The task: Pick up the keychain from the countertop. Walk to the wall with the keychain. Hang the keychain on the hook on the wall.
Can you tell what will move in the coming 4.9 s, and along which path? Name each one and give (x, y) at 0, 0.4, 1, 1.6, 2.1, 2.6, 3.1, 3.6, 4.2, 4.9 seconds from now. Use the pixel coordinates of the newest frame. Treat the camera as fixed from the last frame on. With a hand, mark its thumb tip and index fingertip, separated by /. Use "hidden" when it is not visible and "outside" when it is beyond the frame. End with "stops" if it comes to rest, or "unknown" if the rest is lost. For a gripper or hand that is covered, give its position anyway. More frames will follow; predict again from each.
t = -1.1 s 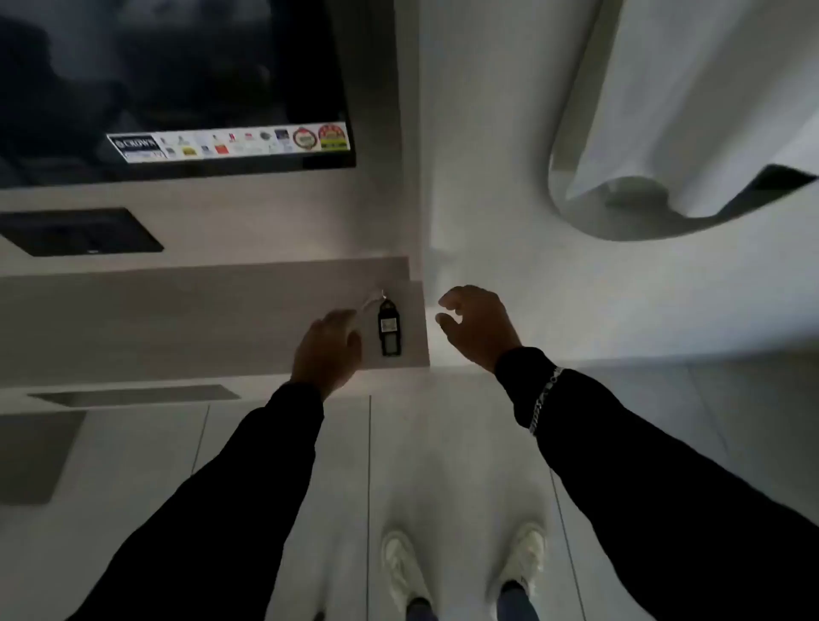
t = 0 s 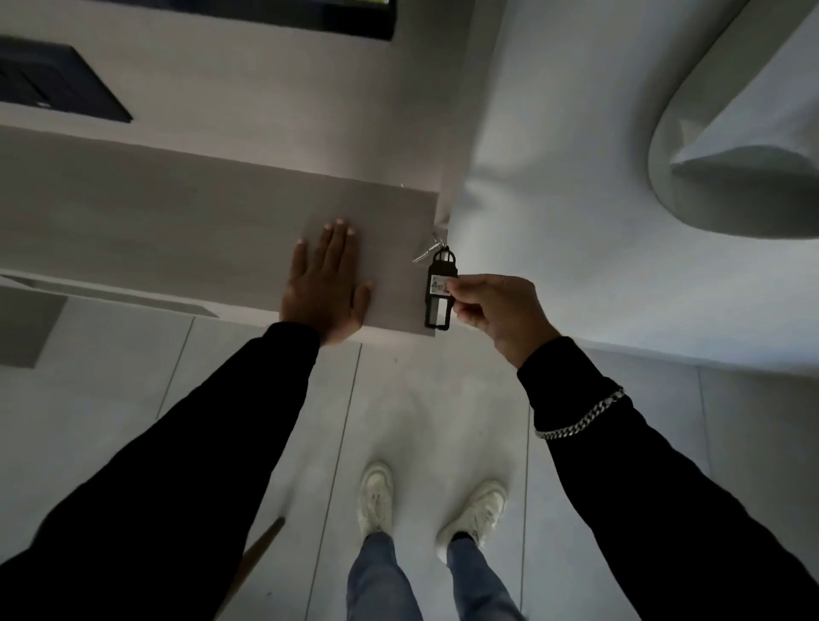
black keychain with key and number tag: (440, 286) (524, 361) outside outside outside outside hidden hidden hidden hidden
left hand: (366, 284)/(347, 235) (459, 328)/(453, 264) outside outside outside outside unknown
right hand: (446, 289)/(449, 288) (531, 356)/(534, 358) outside outside outside outside outside unknown

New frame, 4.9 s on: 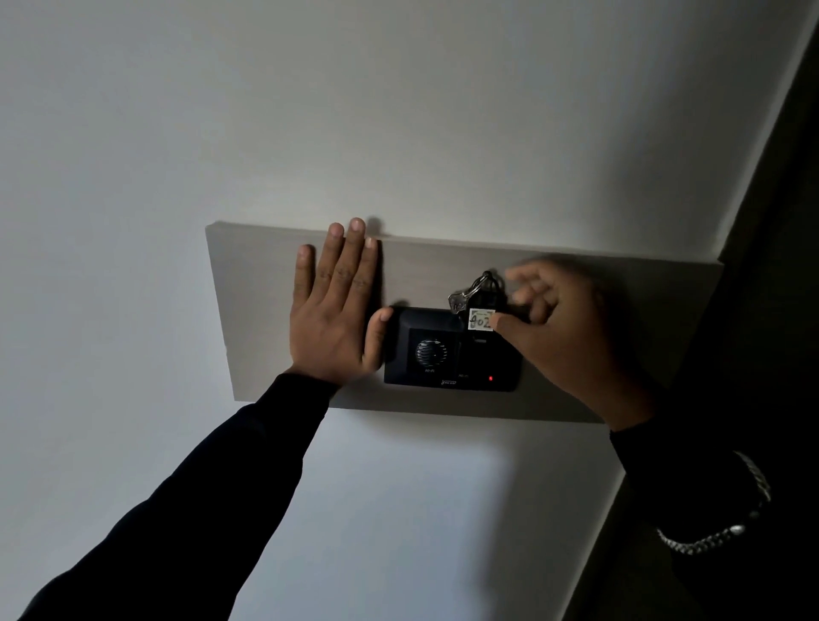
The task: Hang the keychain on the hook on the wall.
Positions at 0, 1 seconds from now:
right hand: (494, 315)/(503, 278) (473, 280)/(478, 286)

